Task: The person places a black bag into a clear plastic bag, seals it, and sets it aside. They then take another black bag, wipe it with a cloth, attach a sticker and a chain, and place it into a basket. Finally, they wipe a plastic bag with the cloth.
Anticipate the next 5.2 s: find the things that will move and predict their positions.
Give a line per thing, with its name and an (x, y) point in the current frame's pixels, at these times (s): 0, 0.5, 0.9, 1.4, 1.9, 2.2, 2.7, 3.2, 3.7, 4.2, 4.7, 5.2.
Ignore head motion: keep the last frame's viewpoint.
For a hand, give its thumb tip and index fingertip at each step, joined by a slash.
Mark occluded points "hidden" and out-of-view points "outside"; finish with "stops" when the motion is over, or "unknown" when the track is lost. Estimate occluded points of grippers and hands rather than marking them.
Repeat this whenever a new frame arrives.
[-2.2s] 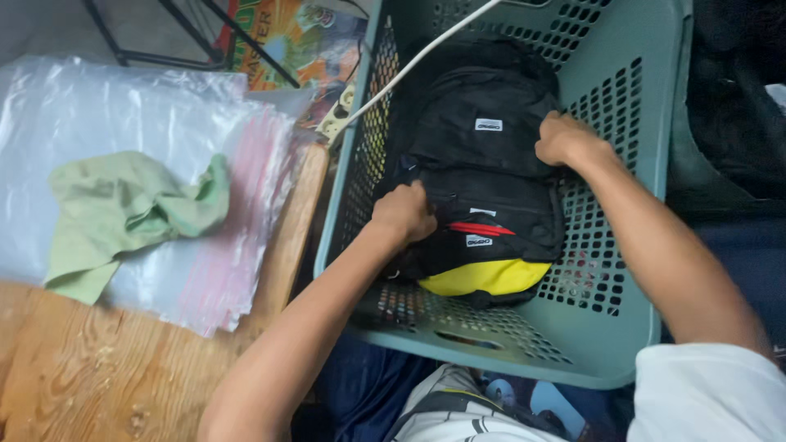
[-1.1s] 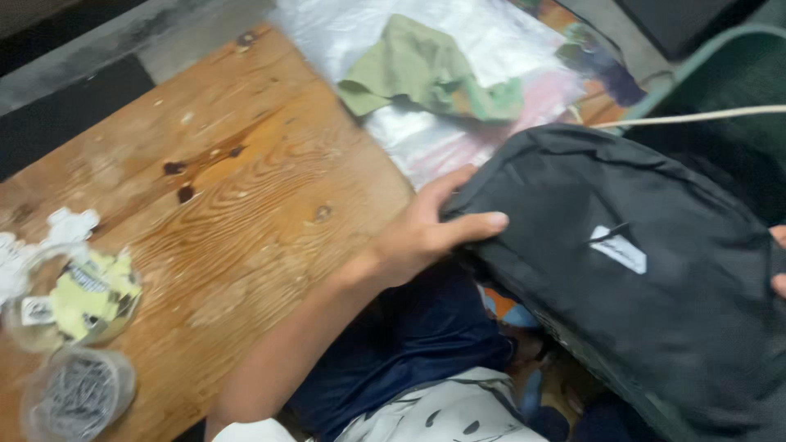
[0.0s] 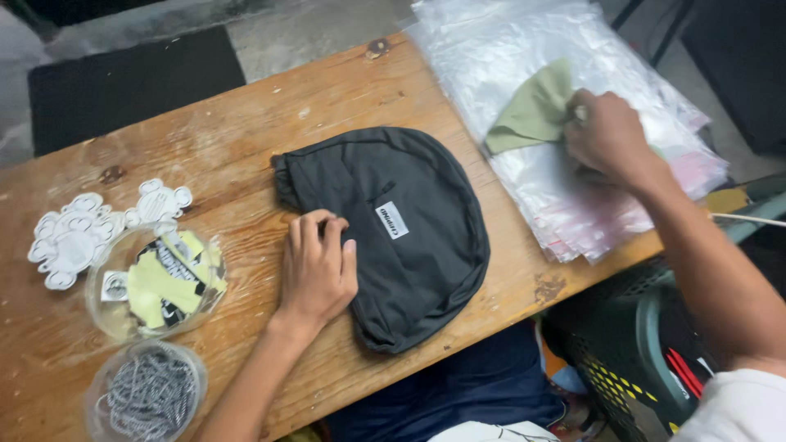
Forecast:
light green cloth: (547, 113) (332, 203) (356, 176) (419, 243) (413, 187) (334, 164) (490, 325) (340, 168) (421, 168) (455, 227) (374, 139) (336, 218)
left hand: (352, 242)/(346, 229) (333, 246)/(312, 221) (330, 247)/(312, 238) (349, 237)/(341, 237) (359, 228)/(350, 247) (348, 228)/(348, 239) (357, 226)/(349, 240) (376, 242)/(371, 210) (375, 242)/(364, 205) (376, 245)/(367, 206) (378, 246)/(366, 204) (327, 249)/(297, 192)
right hand: (568, 128)/(574, 109) (359, 203)/(348, 175) (342, 235)/(336, 228) (453, 223)/(417, 223) (423, 189)/(405, 167) (351, 192)/(345, 185) (484, 318)/(473, 327) (354, 180)/(341, 172) (459, 194)/(448, 183) (471, 237)/(444, 213) (391, 155)/(380, 148) (342, 241)/(337, 231)

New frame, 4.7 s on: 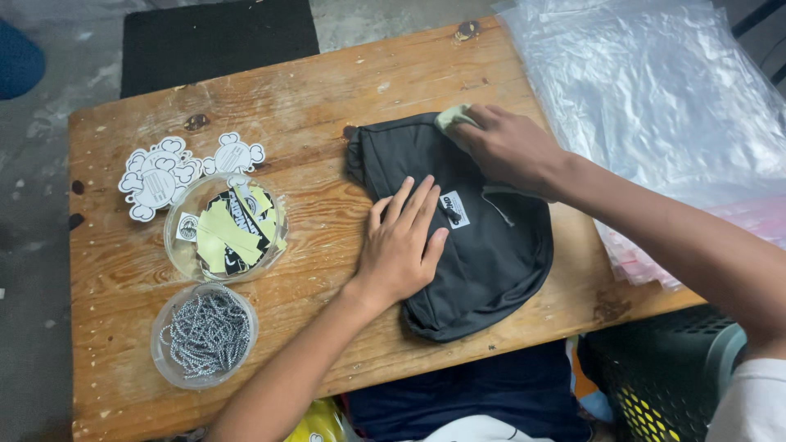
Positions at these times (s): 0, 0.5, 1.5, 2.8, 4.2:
light green cloth: (458, 123) (406, 197) (572, 333) (606, 311) (479, 301)
left hand: (446, 232)/(439, 188) (387, 227)/(370, 166) (515, 205)/(509, 197) (531, 190)/(517, 212) (398, 213)/(403, 189)
right hand: (471, 142)/(461, 134) (406, 222)/(402, 211) (606, 338)/(550, 329) (580, 279)/(548, 264) (466, 362)/(441, 348)

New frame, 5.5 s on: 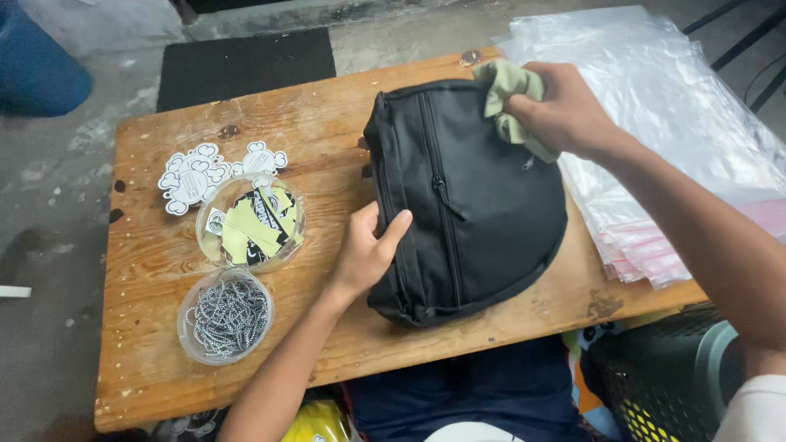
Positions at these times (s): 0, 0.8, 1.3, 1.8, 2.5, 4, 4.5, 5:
black bag with white label: (467, 203) (459, 223) stops
light green cloth: (513, 101) (413, 160) (503, 289) (412, 140) (502, 318) (459, 163) (533, 309) (508, 345)
left hand: (407, 212)/(397, 230) (402, 225)/(399, 198) (404, 217)/(405, 188) (449, 233)/(451, 195) (450, 233)/(453, 195) (417, 224)/(418, 186) (422, 226)/(426, 188) (417, 224)/(415, 184)
right hand: (515, 105)/(517, 107) (425, 194)/(422, 182) (514, 288)/(499, 296) (425, 164)/(409, 145) (515, 333)/(496, 318) (458, 142)/(445, 132) (539, 310)/(523, 306) (468, 325)/(454, 318)

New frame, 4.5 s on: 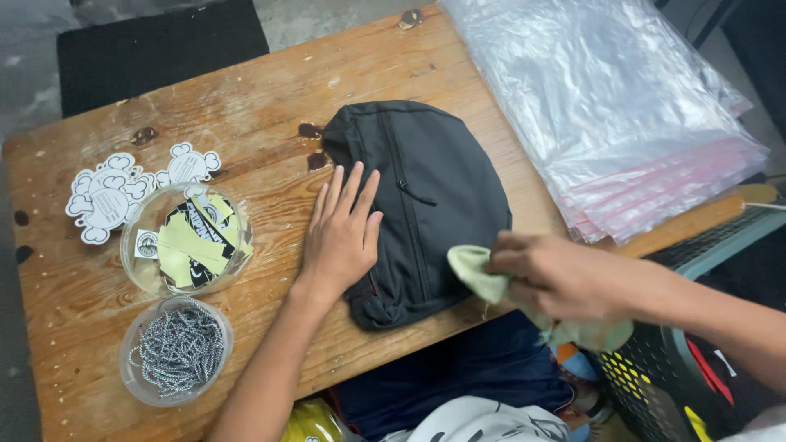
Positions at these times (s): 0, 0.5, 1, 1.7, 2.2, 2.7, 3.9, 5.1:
light green cloth: (504, 285) (482, 330) (432, 283) (583, 228) (531, 223) (542, 262) (471, 286) outside
left hand: (380, 214)/(378, 172) (374, 211)/(365, 169) (351, 212)/(351, 167) (483, 199)/(526, 179) (479, 187)/(496, 194) (474, 183)/(493, 182) (281, 192)/(298, 188) (416, 227)/(422, 191)
right hand: (509, 286)/(494, 283) (438, 317)/(423, 311) (424, 329)/(416, 319) (598, 210)/(569, 188) (540, 233)/(513, 207) (510, 198)/(493, 186) (359, 234)/(392, 228) outside

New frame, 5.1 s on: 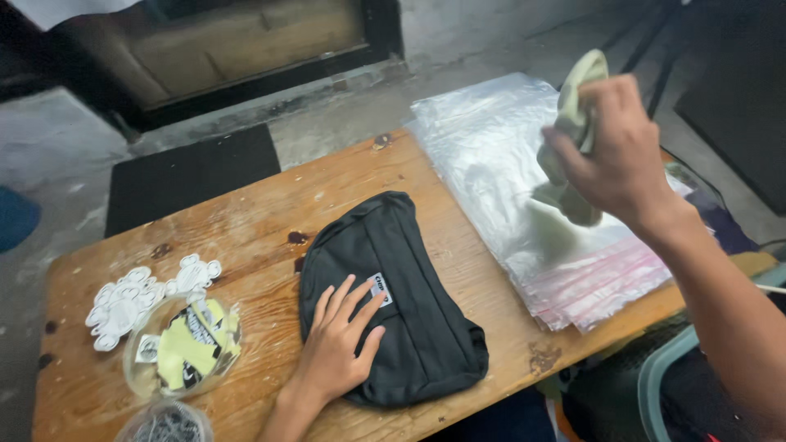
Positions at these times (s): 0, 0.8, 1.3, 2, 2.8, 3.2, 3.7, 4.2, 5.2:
light green cloth: (577, 141) (530, 194) stops
skull-and-crossbones sticker tag: (194, 276) (194, 276) (194, 276) (194, 276) (218, 268) (335, 308) (412, 324) (407, 326) (386, 297)
short metal ball chain: hidden hidden hidden (171, 305) hidden hidden (447, 319) (454, 252) (434, 330)
left hand: (380, 330)/(384, 296) (58, 423)/(73, 394) (84, 417)/(103, 395) (82, 362)/(103, 350) (144, 323)/(159, 308) (315, 325)/(300, 278) (402, 312)/(402, 319) (396, 315)/(398, 322) (374, 312)/(368, 313)
right hand: (552, 135)/(575, 115) outside unknown

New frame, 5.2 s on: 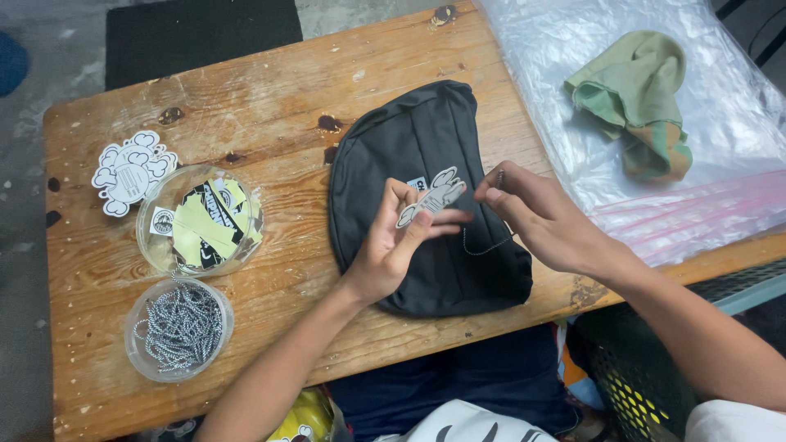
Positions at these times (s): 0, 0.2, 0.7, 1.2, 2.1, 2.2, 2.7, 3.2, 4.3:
skull-and-crossbones sticker tag: (431, 199) (431, 202) (418, 209) (443, 230) (445, 233) (446, 233) (447, 232) (447, 233) (439, 240)
short metal ball chain: (489, 243) (488, 244) (488, 245) (490, 241) (485, 218) (485, 217) (486, 218) hidden (486, 218)
left hand: (427, 212)/(417, 212) (424, 209)/(426, 205) (373, 183)/(434, 206) (438, 225)/(434, 199) (441, 221)/(448, 203) (443, 224)/(450, 205) (442, 224)/(451, 207) (447, 227)/(454, 212) (439, 223)/(445, 214)
right hand: (490, 188)/(475, 202) (489, 188)/(472, 202) (488, 189)/(479, 214) (479, 208)/(468, 199) (471, 220)/(456, 217) (469, 219)/(457, 216) (472, 220)/(456, 218) (469, 221)/(457, 224) (514, 205)/(509, 200)

